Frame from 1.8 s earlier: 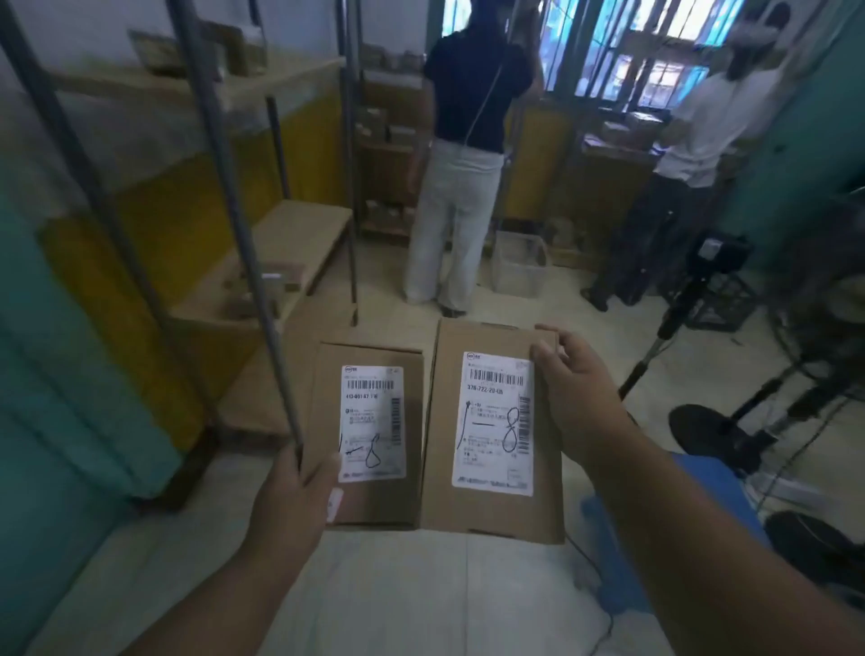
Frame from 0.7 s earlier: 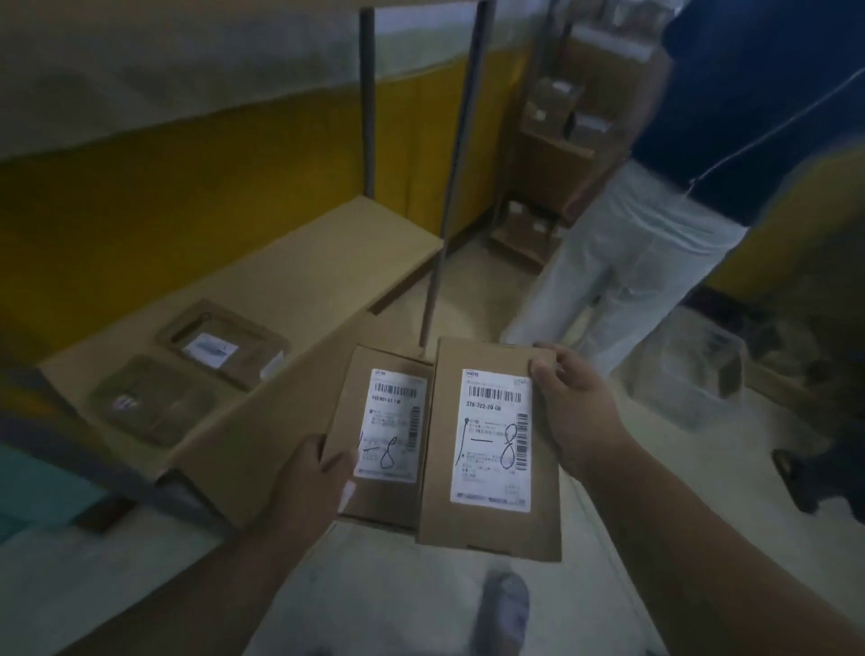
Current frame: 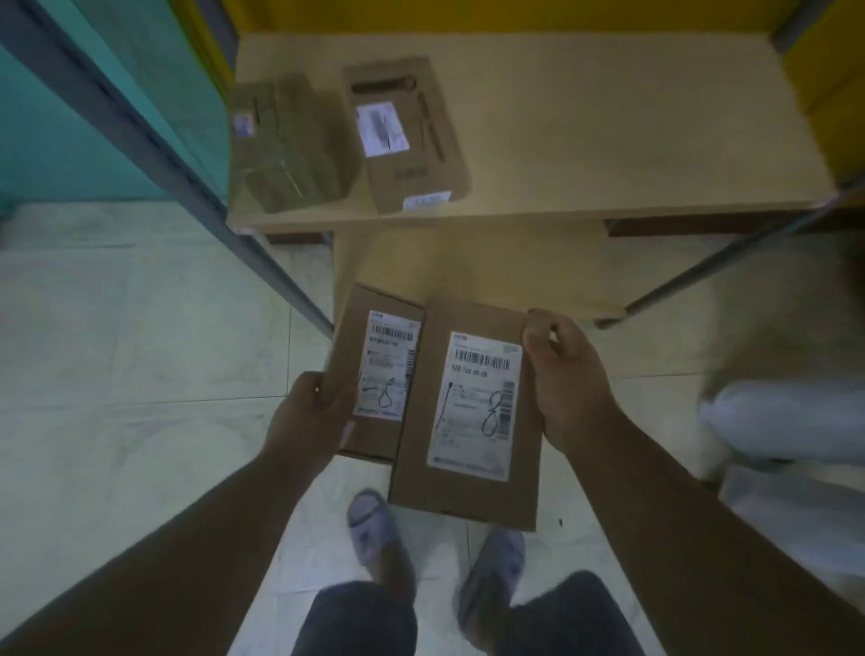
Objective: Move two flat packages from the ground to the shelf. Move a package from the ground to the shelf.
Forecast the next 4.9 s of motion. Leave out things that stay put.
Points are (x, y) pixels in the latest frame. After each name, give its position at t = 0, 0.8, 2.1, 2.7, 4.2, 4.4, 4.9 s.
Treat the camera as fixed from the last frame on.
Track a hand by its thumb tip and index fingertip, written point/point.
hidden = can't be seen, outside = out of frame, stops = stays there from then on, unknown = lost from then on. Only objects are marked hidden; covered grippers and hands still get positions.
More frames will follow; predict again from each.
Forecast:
smaller flat cardboard package marked 1-8: (378, 375) (380, 269) (384, 281) stops
larger flat cardboard package marked 1-8: (470, 410) (458, 296) (437, 274) stops
left hand: (357, 391)/(341, 389) (376, 292)/(359, 281) (407, 325)/(405, 310) (353, 444)/(348, 430) unknown
right hand: (530, 326)/(524, 318) (482, 260)/(477, 258) (453, 293)/(463, 291) (382, 401)/(384, 382) unknown

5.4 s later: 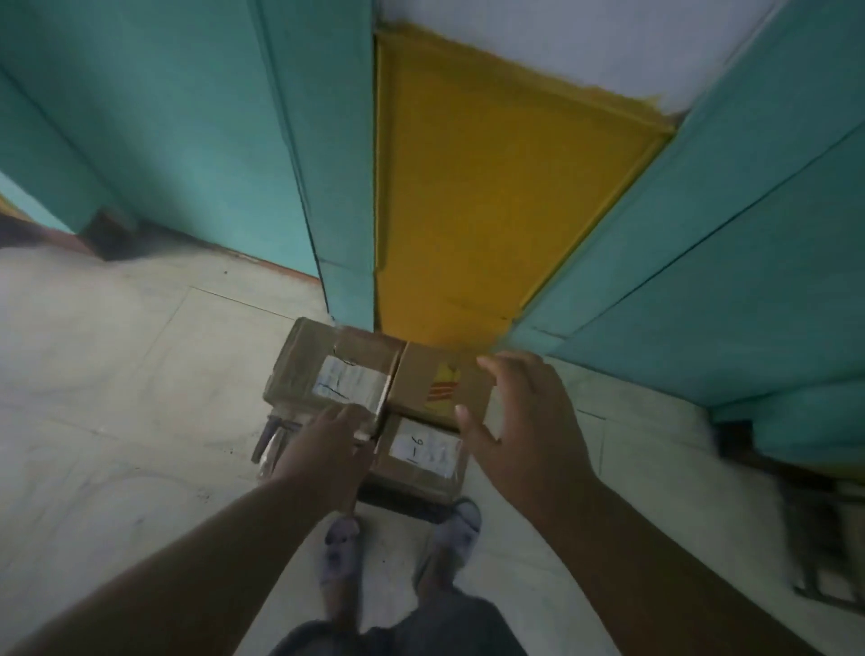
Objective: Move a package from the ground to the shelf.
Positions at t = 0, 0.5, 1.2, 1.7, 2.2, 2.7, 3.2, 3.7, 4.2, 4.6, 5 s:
cardboard box with yellow and red tape: (441, 385) (446, 382) (463, 347) (481, 378) (843, 569) outside outside outside outside outside outside
left hand: (370, 444)/(373, 414) (402, 397)/(403, 394) (388, 327)/(397, 345) (377, 410)/(394, 354) (829, 604)/(808, 542) outside outside outside outside outside outside
right hand: (462, 403)/(482, 362) (454, 400)/(474, 380) (529, 366)/(573, 311) (539, 371)/(585, 350) outside unknown

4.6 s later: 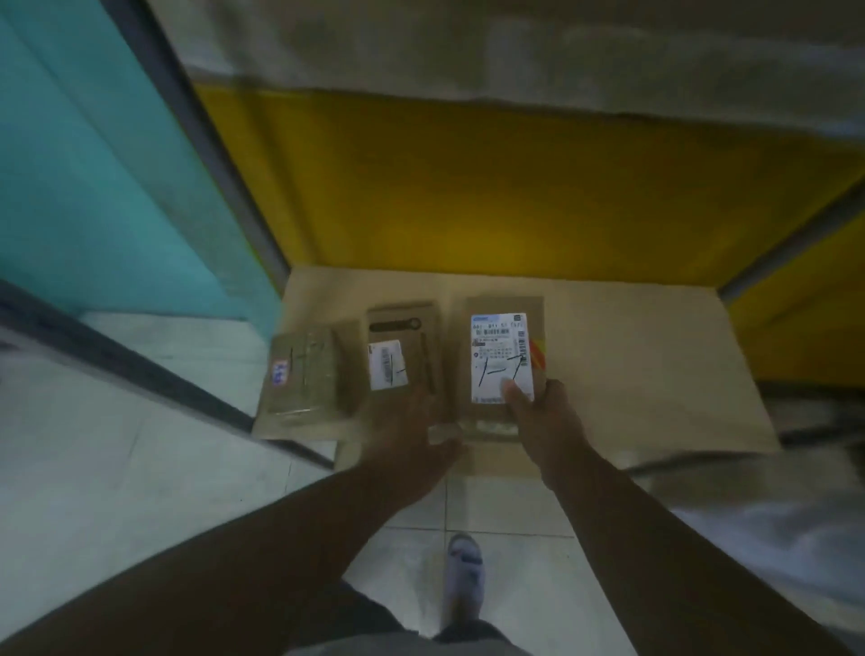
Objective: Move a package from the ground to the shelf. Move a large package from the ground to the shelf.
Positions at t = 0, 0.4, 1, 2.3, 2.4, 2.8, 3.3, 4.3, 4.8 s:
cardboard box with yellow and red tape: (504, 363) (535, 379) hidden hidden hidden hidden hidden hidden hidden
left hand: (458, 437)/(454, 417) (463, 457)/(451, 420) outside outside outside outside outside outside unknown
right hand: (498, 383)/(513, 390) (499, 384)/(530, 354) outside outside outside outside outside outside unknown

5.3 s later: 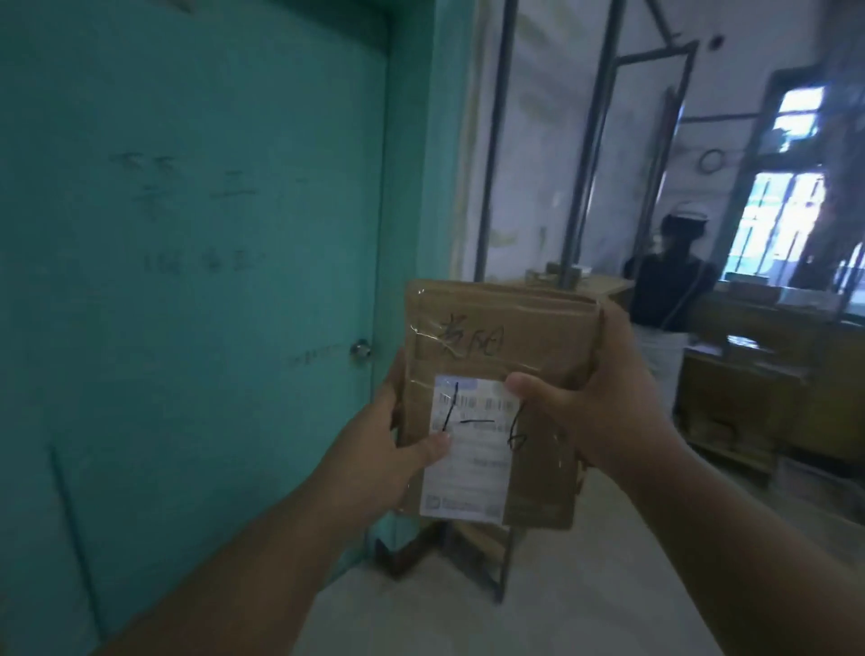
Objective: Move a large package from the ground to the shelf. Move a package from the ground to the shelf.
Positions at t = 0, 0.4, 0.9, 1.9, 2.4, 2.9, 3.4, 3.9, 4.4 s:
large tape-wrapped cardboard box marked 1-6: (496, 403) (646, 332) (764, 311) (671, 254) (633, 242) (608, 261) (636, 249) hidden hidden
left hand: (447, 434)/(424, 350) (611, 334)/(600, 296) (726, 335)/(727, 292) (654, 276)/(659, 248) (624, 258)/(618, 239) (600, 253)/(586, 249) (632, 263)/(619, 261) (694, 314)/(690, 305) (629, 415)/(621, 411)
right hand: (508, 380)/(569, 304) (662, 309)/(713, 275) (782, 292)/(831, 267) (675, 258)/(696, 230) (619, 238)/(616, 218) (591, 249)/(582, 238) (640, 238)/(630, 221) (694, 263)/(679, 240) (630, 311)/(603, 273)

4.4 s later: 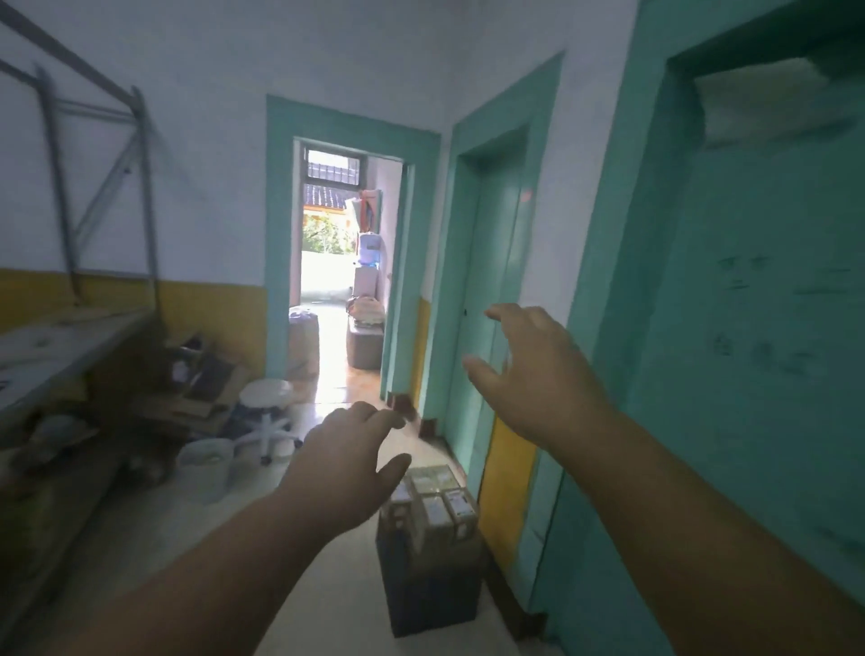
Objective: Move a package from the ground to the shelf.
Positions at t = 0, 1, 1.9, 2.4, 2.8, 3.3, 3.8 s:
small cardboard box with blue-cornered label marked 1-7: (397, 498) (397, 498) (397, 498) (397, 498) (396, 498) (394, 431) (417, 381)
left hand: (412, 450)/(407, 414) (395, 368)/(396, 363) (404, 376)/(413, 376) (386, 450)/(391, 451) (388, 478)/(391, 481) (388, 410)/(397, 414) (389, 371)/(409, 373)
right hand: (467, 352)/(489, 303) (410, 331)/(423, 321) (422, 356)/(438, 356) (399, 441)/(412, 445) (392, 486)/(401, 493) (395, 416)/(405, 423) (403, 362)/(419, 363)

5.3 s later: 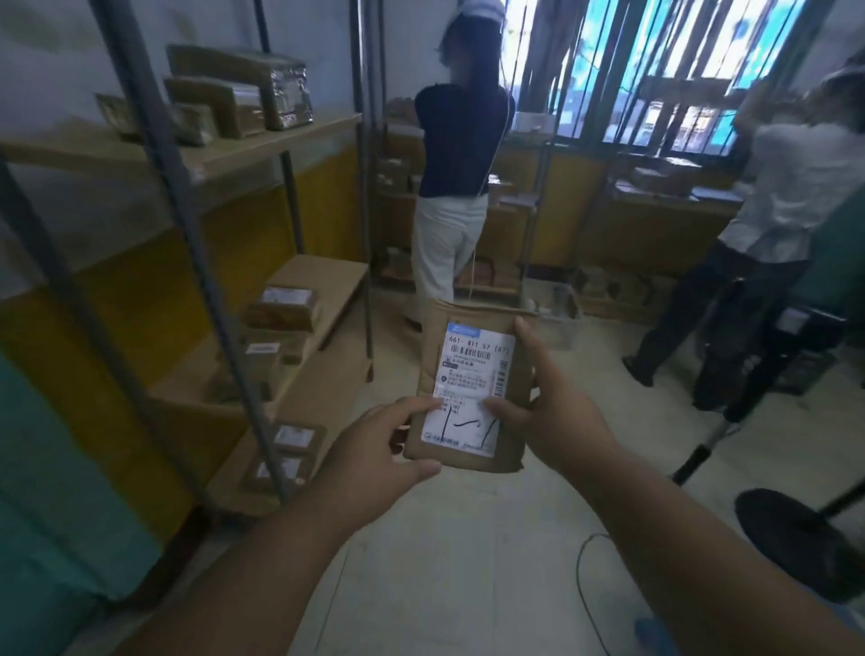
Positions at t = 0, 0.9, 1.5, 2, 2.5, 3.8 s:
small cardboard box with blue-cornered label marked 1-7: (468, 388) (409, 230) (332, 239) (314, 263) (319, 257) hidden
left hand: (437, 469)/(442, 398) (402, 262)/(396, 231) (348, 260)/(328, 243) (333, 273)/(311, 267) (341, 275)/(324, 276) outside
right hand: (487, 397)/(520, 314) (422, 234)/(421, 204) (342, 237)/(328, 222) (320, 262)/(300, 255) (329, 257)/(311, 254) outside

